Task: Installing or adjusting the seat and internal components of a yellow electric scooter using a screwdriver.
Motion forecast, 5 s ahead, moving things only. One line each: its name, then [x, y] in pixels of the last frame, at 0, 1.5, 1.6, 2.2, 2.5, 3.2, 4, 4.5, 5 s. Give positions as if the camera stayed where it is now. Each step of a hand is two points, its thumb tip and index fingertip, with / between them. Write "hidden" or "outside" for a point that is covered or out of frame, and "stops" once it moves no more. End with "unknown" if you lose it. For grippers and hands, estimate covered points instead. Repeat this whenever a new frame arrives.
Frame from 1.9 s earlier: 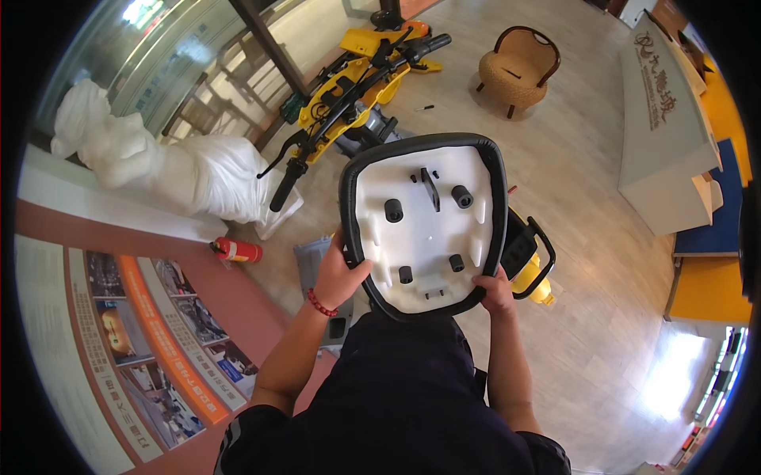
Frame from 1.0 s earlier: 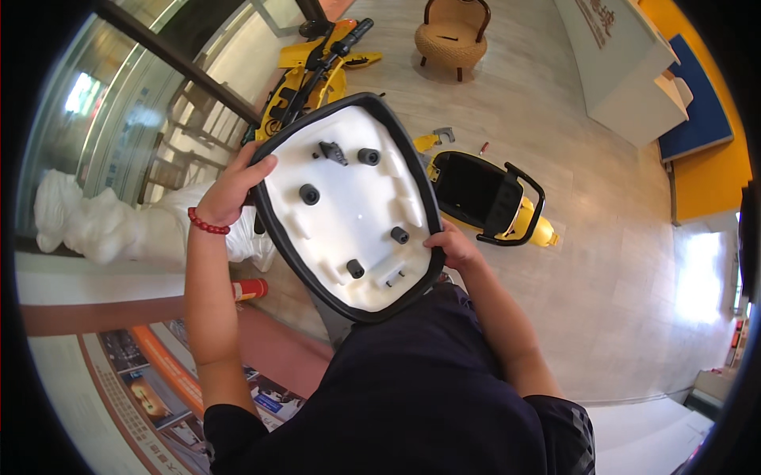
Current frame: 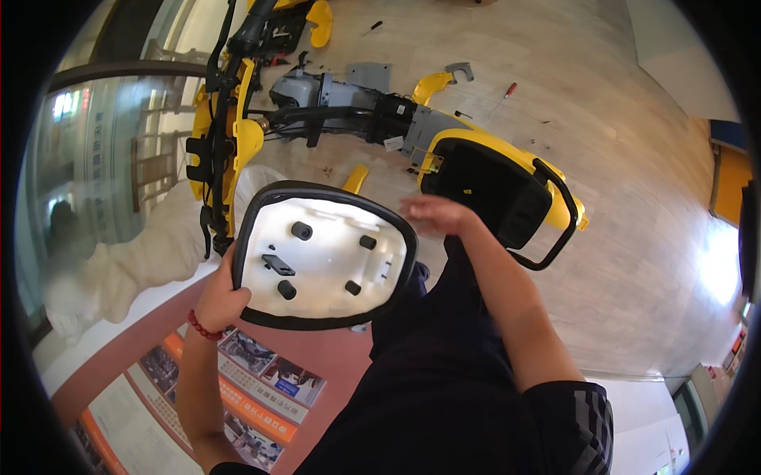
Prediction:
black scooter seat with white underside: [323, 255] [383, 159] [388, 159] [396, 150] [397, 151] [394, 157] [364, 158] [339, 178] [346, 226]
left hand: [243, 289]/[244, 238] [353, 170]/[338, 147] [361, 168]/[347, 144] [383, 165]/[367, 136] [386, 171]/[371, 139] [368, 164]/[356, 140] [321, 163]/[317, 143] [275, 188]/[274, 160] [292, 188]/[322, 161]
right hand: [411, 212]/[402, 205] [398, 180]/[393, 176] [404, 184]/[401, 179] [410, 174]/[408, 171] [410, 176]/[409, 171] [428, 185]/[424, 181] [454, 209]/[449, 204] [438, 216]/[434, 209] [396, 203]/[401, 156]

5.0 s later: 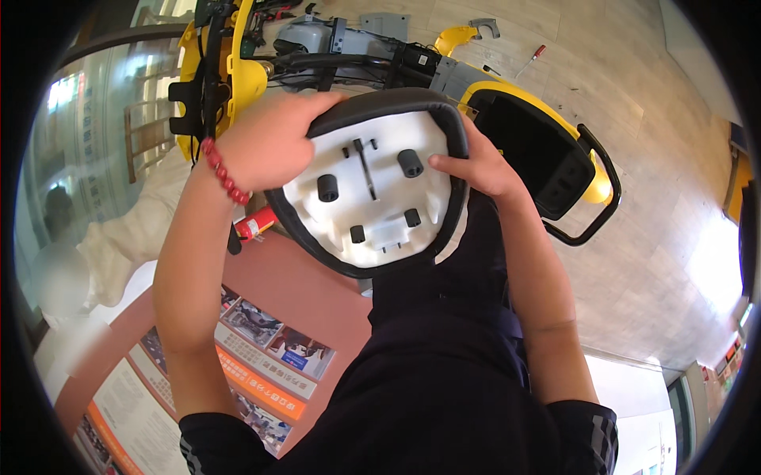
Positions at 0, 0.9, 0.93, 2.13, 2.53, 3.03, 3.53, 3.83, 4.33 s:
black scooter seat with white underside: [371, 184] [378, 153] [374, 152] [357, 111] [371, 106] [358, 100] [361, 93] [353, 100] [350, 145]
left hand: [302, 135]/[342, 101] [322, 260]/[299, 216] [320, 256]/[298, 213] [321, 145]/[290, 76] [354, 143]/[332, 69] [354, 140]/[324, 67] [349, 114]/[327, 53] [331, 119]/[309, 61] [280, 177]/[262, 134]
right hand: [433, 157]/[437, 103] [457, 159]/[435, 153] [452, 159]/[430, 153] [401, 136]/[399, 133] [400, 128]/[396, 128] [396, 125]/[391, 124] [394, 123]/[389, 122] [396, 129]/[390, 128] [434, 135]/[439, 135]

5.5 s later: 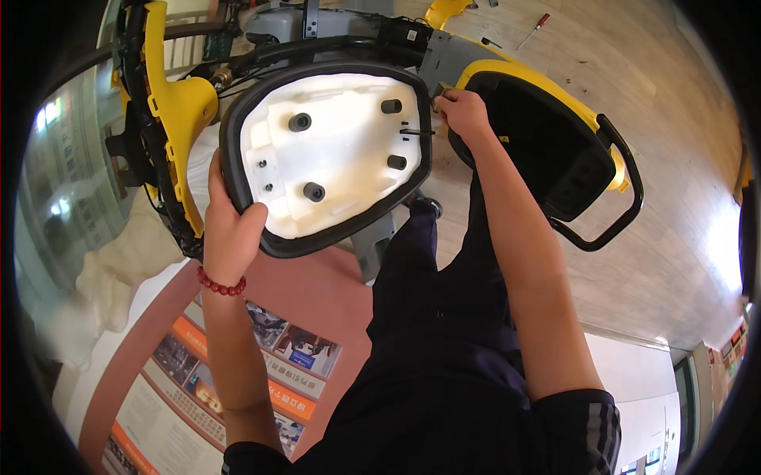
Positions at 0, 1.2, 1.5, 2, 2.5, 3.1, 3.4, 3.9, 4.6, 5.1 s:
black scooter seat with white underside: [328, 154] [327, 140] [328, 153] [335, 165] [339, 163] [339, 166] [335, 164] [348, 146] [335, 155] [329, 186]
brass-colored metal seat hinge: [444, 94] [456, 96] [451, 96] [468, 108] [467, 108] [461, 107] [459, 106] [475, 110] [477, 112] [447, 94]
left hand: [253, 204]/[224, 149] [245, 181]/[213, 117] [248, 195]/[215, 130] [251, 216]/[224, 145] [253, 208]/[217, 138] [254, 214]/[218, 145] [254, 209]/[222, 140] [270, 185]/[237, 122] [258, 194]/[224, 138] [262, 229]/[230, 177]
right hand: [438, 102]/[441, 109] [431, 99]/[443, 96] [440, 104]/[447, 108] [458, 113]/[462, 119] [458, 118]/[462, 119] [453, 116]/[456, 119] [456, 114]/[455, 117] [468, 117]/[467, 120] [473, 119]/[472, 122] [438, 106]/[443, 106]

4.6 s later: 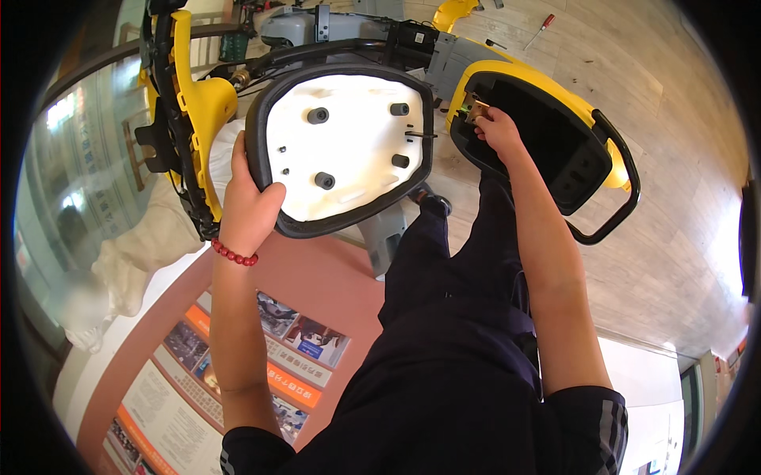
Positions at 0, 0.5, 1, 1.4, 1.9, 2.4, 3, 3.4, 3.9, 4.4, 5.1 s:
black scooter seat with white underside: [342, 148] [338, 177] [340, 176] [345, 176] [329, 207] [318, 235] [466, 224] [515, 236] [501, 190] [525, 159] [538, 151]
brass-colored metal seat hinge: [477, 110] [448, 94] [477, 110] stops
left hand: [274, 182]/[244, 132] [276, 214]/[249, 167] [279, 217]/[250, 170] [280, 216]/[250, 165] [272, 249]/[233, 200] [311, 264]/[255, 222] [302, 168]/[327, 153] [346, 199]/[370, 153] [413, 229]/[387, 165] [458, 198]/[428, 141] [482, 188]/[452, 129]
right hand: [476, 117]/[475, 120] [442, 105]/[447, 106] [480, 119]/[479, 118] [487, 124]/[487, 120] [379, 219]/[378, 196] [268, 231]/[299, 199] [628, 380]/[627, 303] [669, 323]/[667, 294] [622, 242]/[596, 213] [630, 196]/[607, 181] [635, 185]/[615, 173]

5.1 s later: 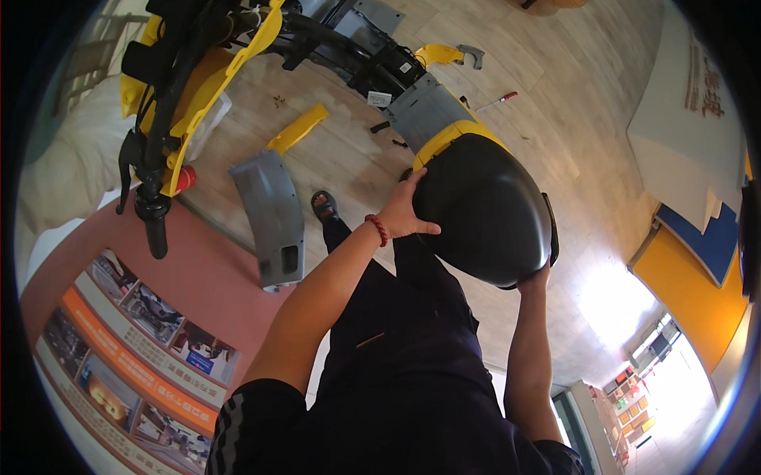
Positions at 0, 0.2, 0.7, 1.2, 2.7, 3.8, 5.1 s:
black scooter seat with white underside: [483, 209] [484, 210] [489, 210] [492, 209] [482, 212] [397, 230] [391, 311]
left hand: [437, 231]/[423, 170] [440, 233]/[424, 173] [447, 236]/[431, 173] [459, 235]/[422, 184] [451, 174]/[430, 132] [304, 130]/[368, 129] [400, 315]/[373, 272]
right hand: [548, 250]/[532, 238] [547, 258]/[535, 245] [552, 261]/[546, 250] [565, 236]/[557, 228] [508, 264]/[505, 263] [420, 277]/[413, 262] [430, 323]/[433, 285]

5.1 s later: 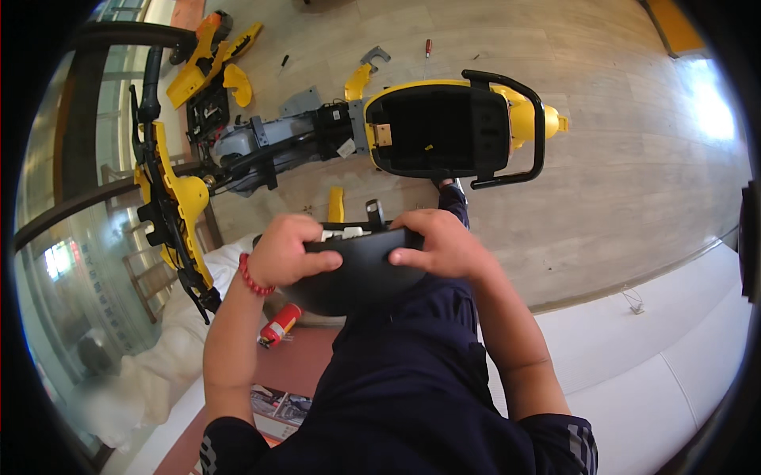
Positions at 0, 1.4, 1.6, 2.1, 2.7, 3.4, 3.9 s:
black scooter seat with white underside: [348, 268] [442, 150] [448, 156] [454, 145] [448, 138] [448, 143] [423, 126]
left hand: [336, 263]/[308, 249] [342, 146]/[364, 150] [352, 153]/[367, 161] [363, 142]/[381, 153] [362, 137]/[377, 145] [361, 145]/[369, 146] unknown
right hand: [397, 257]/[401, 227] [532, 139]/[521, 135] [535, 143]/[522, 140] [544, 127]/[528, 129] [540, 125]/[527, 131] [532, 131]/[519, 138] [460, 184]/[468, 134]

